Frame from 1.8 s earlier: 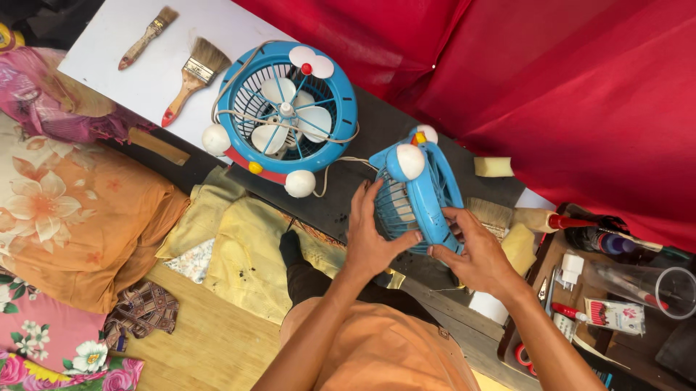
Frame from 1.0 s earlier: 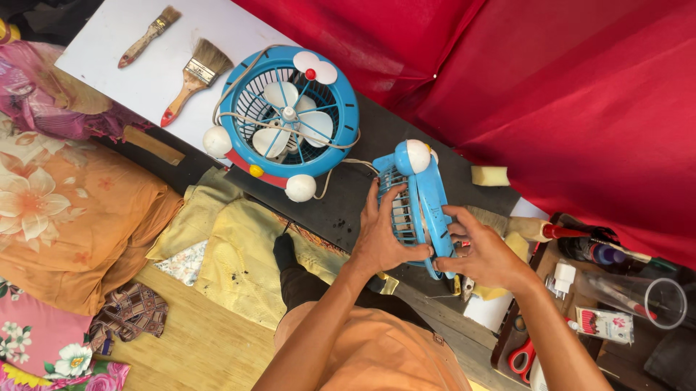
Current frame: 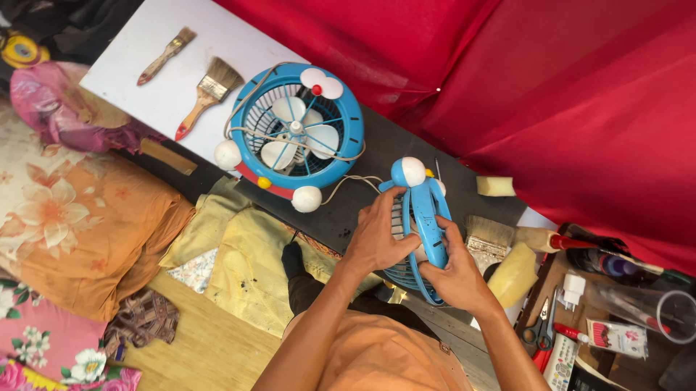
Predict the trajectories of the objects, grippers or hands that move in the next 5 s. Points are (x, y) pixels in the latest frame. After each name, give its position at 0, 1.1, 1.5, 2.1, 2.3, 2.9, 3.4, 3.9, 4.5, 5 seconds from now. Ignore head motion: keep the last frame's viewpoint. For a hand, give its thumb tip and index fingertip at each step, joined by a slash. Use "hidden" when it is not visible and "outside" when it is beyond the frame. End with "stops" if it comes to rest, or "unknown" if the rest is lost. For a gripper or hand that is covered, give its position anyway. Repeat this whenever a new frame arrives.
small blue desk fan: (421, 232) (421, 246) (416, 236) (408, 234) (407, 234) (410, 234) (407, 234) (409, 237) (407, 244) (412, 245)
long screwdriver with yellow and black handle: (438, 171) (438, 171) (438, 171) (438, 171) (438, 171) (438, 171) (438, 171) (438, 171) (438, 171) (460, 241)
left hand: (419, 239)/(401, 186) (365, 203)/(382, 208) (383, 204)/(359, 200) (444, 282)/(409, 220) (464, 291)/(459, 226) (455, 286)/(457, 229) (454, 285)/(457, 232) (443, 263)/(428, 231) (382, 233)/(354, 221) (359, 201)/(349, 197)
right hand: (425, 268)/(433, 221) (472, 272)/(464, 242) (465, 259)/(456, 238) (453, 267)/(462, 229) (454, 265)/(462, 229) (457, 263)/(464, 229) (465, 265)/(464, 241) (464, 248)/(462, 242) (461, 255)/(459, 248) (466, 279)/(477, 269)

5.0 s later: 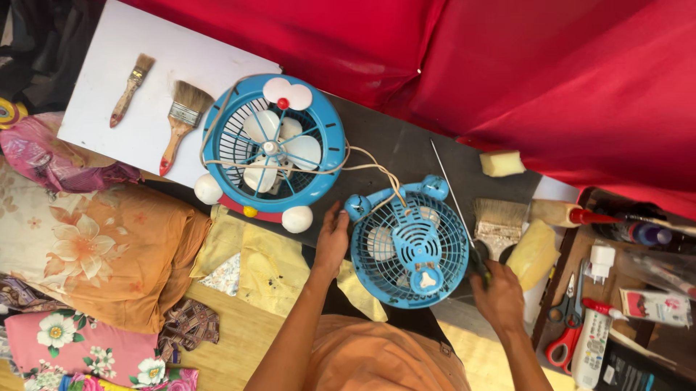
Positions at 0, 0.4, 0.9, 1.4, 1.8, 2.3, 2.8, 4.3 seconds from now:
long screwdriver with yellow and black handle: (467, 229) (532, 256) (497, 263) (428, 230) (379, 246) (416, 254) (400, 299) (323, 256)
left hand: (347, 211)/(339, 202) (358, 215)/(350, 206) (355, 213)/(360, 203) (359, 217)/(362, 205) (362, 211)/(364, 204) (356, 205)/(371, 208) (366, 203)/(377, 206) (366, 204)/(377, 204)
right hand: (474, 272)/(487, 259) (568, 303)/(570, 283) (535, 295)/(542, 265) (438, 268)/(471, 246) (366, 248)/(386, 231) (399, 233)/(410, 232) (417, 294)/(421, 283) (403, 288)/(407, 284)

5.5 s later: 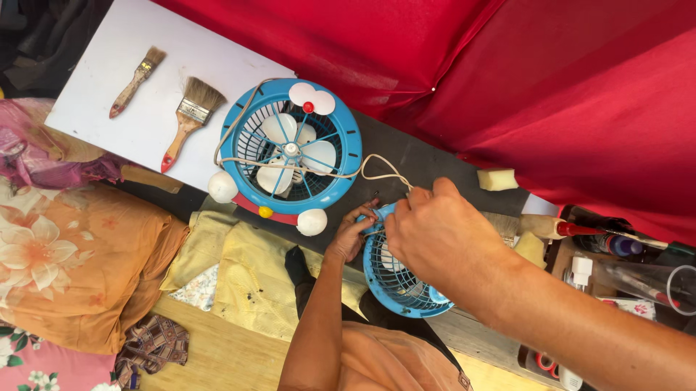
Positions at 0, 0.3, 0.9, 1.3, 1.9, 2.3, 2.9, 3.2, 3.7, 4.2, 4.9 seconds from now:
small blue desk fan: (411, 266) (411, 268) (423, 259) (422, 257) (416, 258) stops
long screwdriver with yellow and black handle: hidden hidden (445, 207) (429, 223) (444, 225) (434, 215) (429, 220) (430, 206) (433, 220) (432, 228) (430, 213)
left hand: (373, 220)/(372, 221) (376, 222)/(372, 222) (375, 221)/(371, 221) (375, 218)/(369, 218) (369, 205)/(380, 210) stops
right hand: (422, 242)/(425, 236) (411, 236)/(391, 215) (420, 208)/(452, 196) (414, 232)/(429, 208) (422, 228)/(452, 205) (418, 226)/(438, 198) (412, 226)/(429, 202) (424, 223)/(430, 203) (419, 236)/(429, 205) (412, 236)/(435, 208) (428, 229)/(437, 207)

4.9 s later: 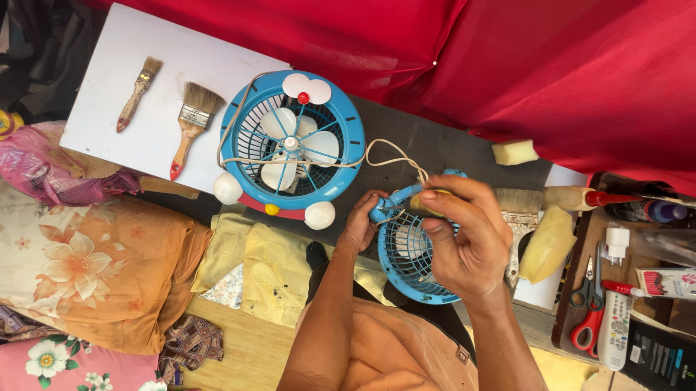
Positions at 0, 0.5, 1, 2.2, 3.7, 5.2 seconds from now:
small blue desk fan: (427, 245) (426, 244) (426, 245) (432, 245) (430, 234) (437, 229)
long screwdriver with yellow and black handle: (421, 202) (429, 208) (422, 199) (547, 193) (530, 146) (500, 160)
left hand: (375, 194)/(384, 197) (373, 194)/(382, 196) (373, 195)/(382, 197) (374, 197)/(379, 194) (471, 233)/(439, 188) (465, 227)/(443, 188)
right hand: (419, 219)/(428, 194) (409, 222)/(428, 188) (429, 215)/(427, 195) (613, 195)/(672, 179) (530, 125)/(563, 149) (540, 167)/(545, 167)

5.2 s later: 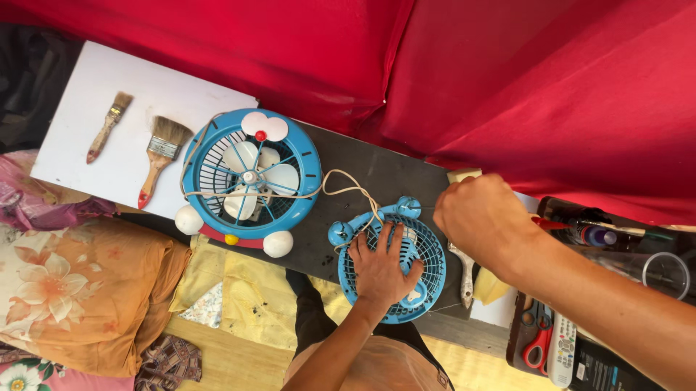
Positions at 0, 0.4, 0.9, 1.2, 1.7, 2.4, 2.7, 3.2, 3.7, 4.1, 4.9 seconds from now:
long screwdriver with yellow and black handle: (432, 207) (439, 207) (448, 206) (449, 203) (436, 213) (455, 210) (447, 207) (457, 209) (470, 211) (483, 213) (475, 194)
left hand: (417, 262)/(398, 224) (433, 226)/(426, 208) (434, 218)/(425, 198) (428, 270)/(398, 229) (427, 258)/(400, 227) (421, 214)/(426, 206) (424, 257)/(404, 226) (421, 254)/(403, 223) (417, 220)/(425, 212) (414, 218)/(420, 210) (418, 211)/(419, 204)
right hand: (465, 215)/(470, 216) (458, 217)/(466, 212) (468, 197)/(468, 215) (472, 207)/(482, 213) (463, 232)/(471, 228) (464, 203)/(468, 219) (471, 215)/(474, 216) (461, 225)/(474, 222) (447, 234)/(452, 199) (454, 208)/(496, 202) (461, 208)/(473, 196)

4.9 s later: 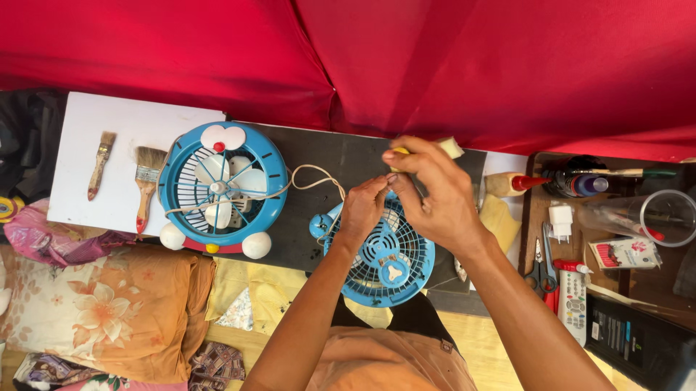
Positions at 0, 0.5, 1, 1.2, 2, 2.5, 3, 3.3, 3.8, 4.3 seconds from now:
small blue desk fan: (378, 250) (380, 248) (380, 250) (375, 250) (375, 250) (375, 250) (375, 250) (375, 250) (363, 250) (363, 244)
long screwdriver with yellow and black handle: (399, 156) (400, 163) (400, 158) (395, 157) (392, 166) (390, 159) (414, 141) (416, 146) (383, 178) hidden
left hand: (389, 184)/(389, 176) (393, 185)/(392, 179) (400, 189)/(394, 169) (386, 184)/(388, 146) (408, 178)/(402, 175) (400, 168)/(402, 160) (405, 161)/(406, 157) (408, 174)/(403, 164) (399, 244)/(366, 209) (398, 245)/(368, 206)
right hand: (391, 174)/(396, 160) (391, 162)/(395, 152) (398, 151)/(395, 137) (399, 156)/(390, 142) (390, 117)/(411, 161) (393, 116)/(398, 153) (382, 147)/(412, 123) (382, 137)/(431, 151) (386, 163)/(414, 180) (391, 176)/(395, 175)

